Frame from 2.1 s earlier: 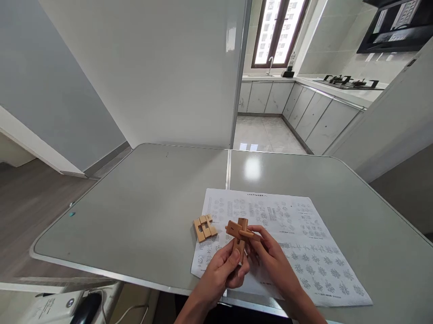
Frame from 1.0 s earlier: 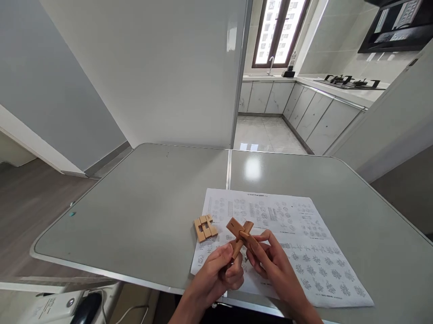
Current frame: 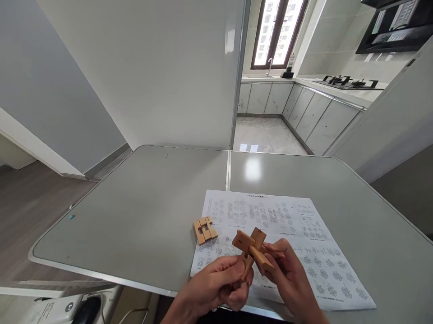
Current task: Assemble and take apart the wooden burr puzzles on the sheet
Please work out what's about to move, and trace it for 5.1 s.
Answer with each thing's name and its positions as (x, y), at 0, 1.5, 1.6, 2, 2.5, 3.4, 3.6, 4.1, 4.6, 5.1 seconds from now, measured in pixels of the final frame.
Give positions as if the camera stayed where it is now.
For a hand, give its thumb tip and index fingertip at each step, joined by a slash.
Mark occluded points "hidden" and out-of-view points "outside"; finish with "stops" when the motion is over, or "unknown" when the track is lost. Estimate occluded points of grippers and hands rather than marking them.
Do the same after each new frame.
light notched wooden puzzle bar: (199, 233) (199, 233) (199, 233) (201, 233) (209, 235) (228, 238) (223, 235) (228, 211) (231, 203) (231, 203)
light notched wooden puzzle bar: (205, 229) (205, 229) (205, 230) (206, 231) (215, 232) (235, 238) stops
light notched wooden puzzle bar: (211, 228) (211, 228) (211, 228) (212, 229) (221, 230) (242, 237) (246, 232) (251, 208) (252, 205) (251, 205)
brown wooden puzzle slat with side notch: (259, 257) (308, 202) (308, 203) (308, 209) stops
brown wooden puzzle slat with side notch: (246, 244) (310, 206) (310, 207) stops
brown wooden puzzle slat with center slot: (253, 247) (308, 204) stops
left hand: (245, 265)/(244, 283) (214, 243)/(203, 215) (214, 244)/(203, 214) (213, 240)/(206, 214) (220, 243)/(215, 215) (235, 258)/(231, 227) (231, 252)/(226, 223) (236, 226)/(228, 201) (237, 215)/(229, 194) (238, 216)/(230, 196)
right hand: (265, 255)/(267, 259) (314, 208)/(317, 213) unknown

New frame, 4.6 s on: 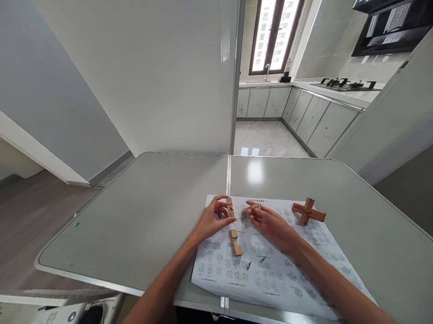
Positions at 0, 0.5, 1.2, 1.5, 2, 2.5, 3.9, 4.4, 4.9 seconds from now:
light notched wooden puzzle bar: (230, 208) (231, 208) (238, 215) (239, 220) (241, 224) (241, 225) (228, 208) stops
light notched wooden puzzle bar: (235, 243) (235, 243) (235, 243) (235, 243) (235, 243) (235, 243) (236, 238) (236, 234) (239, 224)
light notched wooden puzzle bar: (251, 210) (250, 210) (244, 216) (244, 217) (243, 217) (243, 219) (227, 201) stops
left hand: (237, 220)/(229, 199) (238, 221)/(231, 200) (244, 230)/(238, 205) (245, 233)/(240, 209) (247, 238)/(243, 213) (248, 241)/(243, 215) (237, 215)/(227, 197) stops
right hand: (256, 209)/(249, 204) (258, 206)/(253, 207) (252, 213)/(245, 219) (248, 219)/(246, 216) (247, 221)/(248, 219) (247, 221)/(248, 221) (240, 249)/(236, 240) (245, 244)/(236, 236) (248, 226)/(242, 223)

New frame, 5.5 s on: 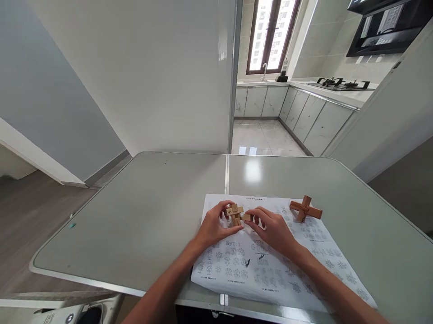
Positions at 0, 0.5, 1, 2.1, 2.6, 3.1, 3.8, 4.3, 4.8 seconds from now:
light notched wooden puzzle bar: (235, 217) (238, 223) (239, 222) (260, 195) (278, 193) stops
light notched wooden puzzle bar: (245, 217) (246, 219) (246, 220) (260, 201) (276, 198) stops
light notched wooden puzzle bar: (235, 211) (236, 217) (236, 216) (264, 194) (283, 195) stops
left hand: (243, 229)/(235, 207) (245, 237)/(239, 211) (246, 236)/(240, 210) (235, 212)/(230, 200) (232, 208)/(229, 205) stops
right hand: (247, 220)/(247, 217) (247, 223)/(245, 219) (248, 225)/(245, 218) (260, 201)/(261, 208) (275, 193)/(272, 199) (250, 208)/(247, 216) (251, 208)/(247, 209) (254, 219)/(251, 224) (255, 218)/(253, 223)

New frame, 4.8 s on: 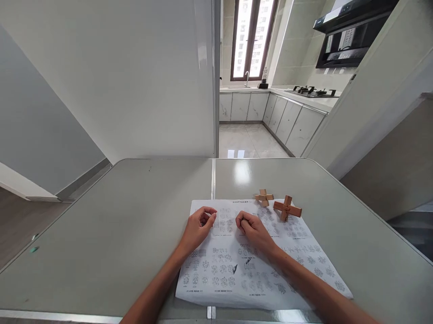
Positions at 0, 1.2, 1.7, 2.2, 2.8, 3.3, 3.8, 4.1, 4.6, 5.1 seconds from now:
brown wooden puzzle slat with side notch: (286, 209) (286, 209) (288, 207) (224, 219) (221, 221) (224, 225) (224, 226) (225, 224) (226, 225) (228, 227)
brown wooden puzzle slat with side notch: (290, 210) (290, 210) (291, 207) (229, 224) (226, 225) (224, 231) (221, 230) stops
brown wooden puzzle slat with center slot: (286, 207) (286, 207) (289, 206) (226, 227) (224, 227) stops
left hand: (216, 215)/(216, 216) (216, 213)/(216, 216) (215, 213)/(215, 216) (226, 248)/(223, 211) (230, 245)/(222, 209) (231, 252)/(221, 210) (231, 252)/(222, 211) (232, 250)/(225, 213) (233, 251)/(228, 215) (232, 250)/(219, 212)
right hand: (242, 224)/(240, 229) (318, 222)/(317, 228) (296, 207)/(299, 221) (238, 225)/(241, 235) (233, 225)/(231, 232) (234, 232)/(231, 234) (234, 229)/(229, 231) (234, 229)/(229, 230) (234, 229)/(229, 231) (231, 233)/(230, 235)

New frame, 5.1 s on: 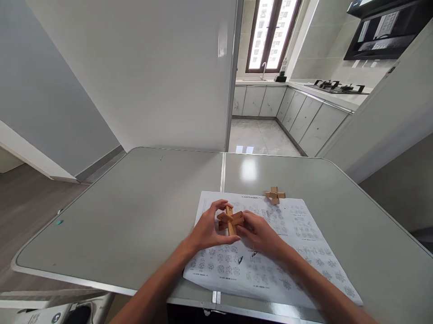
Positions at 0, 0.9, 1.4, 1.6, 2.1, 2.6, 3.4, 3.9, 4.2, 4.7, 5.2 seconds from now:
brown wooden puzzle slat with side notch: (236, 219) (233, 217) (231, 218) (231, 218) (233, 220) (211, 196) (207, 200) (204, 202) stops
brown wooden puzzle slat with side notch: (229, 219) (234, 212) (233, 212) (233, 210) (234, 208) (239, 201) (233, 210) (232, 210) (233, 211) (234, 216) (235, 215)
brown wooden puzzle slat with center slot: (231, 221) (234, 216) (234, 216) (234, 213) (237, 207) (242, 203) (236, 211) (236, 211) (235, 212) (239, 221) (248, 221)
left hand: (239, 240)/(228, 203) (242, 240)/(241, 211) (242, 240)/(237, 205) (241, 236)/(239, 212) (238, 228)/(237, 223) (214, 197)/(215, 197) (209, 199)/(208, 198) (218, 201)/(221, 203) (225, 207)/(230, 208) (228, 212)/(235, 214) (229, 211)/(234, 213)
right hand: (238, 224)/(238, 226) (244, 213)/(241, 213) (244, 212)/(241, 213) (244, 211)/(242, 212) (246, 208)/(244, 209) (251, 204)/(250, 204) (246, 209)/(245, 211) (246, 211)/(245, 211) (246, 212)/(240, 210) (251, 221)/(234, 214) (250, 216)/(241, 213)

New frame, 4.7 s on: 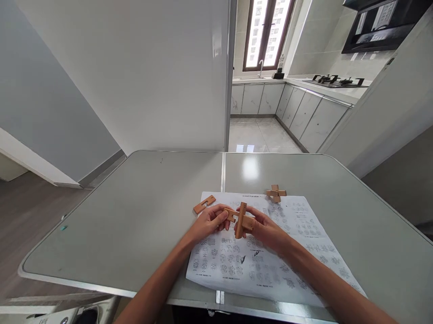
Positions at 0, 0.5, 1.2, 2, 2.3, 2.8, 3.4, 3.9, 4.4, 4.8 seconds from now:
brown wooden puzzle slat with side notch: (235, 216) (236, 215) (228, 207) (214, 209) (212, 206) (212, 207) (212, 209) (211, 210) (212, 208) (211, 206)
brown wooden puzzle slat with center slot: (241, 221) (250, 220) (270, 211) (234, 218) (229, 220) (223, 219) (219, 215) (218, 214) (218, 210) (217, 207)
left hand: (229, 212)/(237, 214) (230, 211)/(235, 213) (218, 206)/(220, 210) (208, 215)/(205, 220) (209, 211)/(205, 218) (209, 210)/(203, 215) (199, 207)/(199, 206) (213, 224)/(210, 208) (214, 222)/(210, 205) (214, 217)/(208, 202)
right hand: (252, 220)/(236, 213) (251, 216)/(243, 213) (267, 204)/(260, 204) (229, 207)/(230, 207) (228, 204)/(232, 210) (222, 203)/(224, 208) (225, 201)/(224, 204) (221, 201)/(223, 202) (223, 201)/(221, 200) (224, 210)/(220, 206)

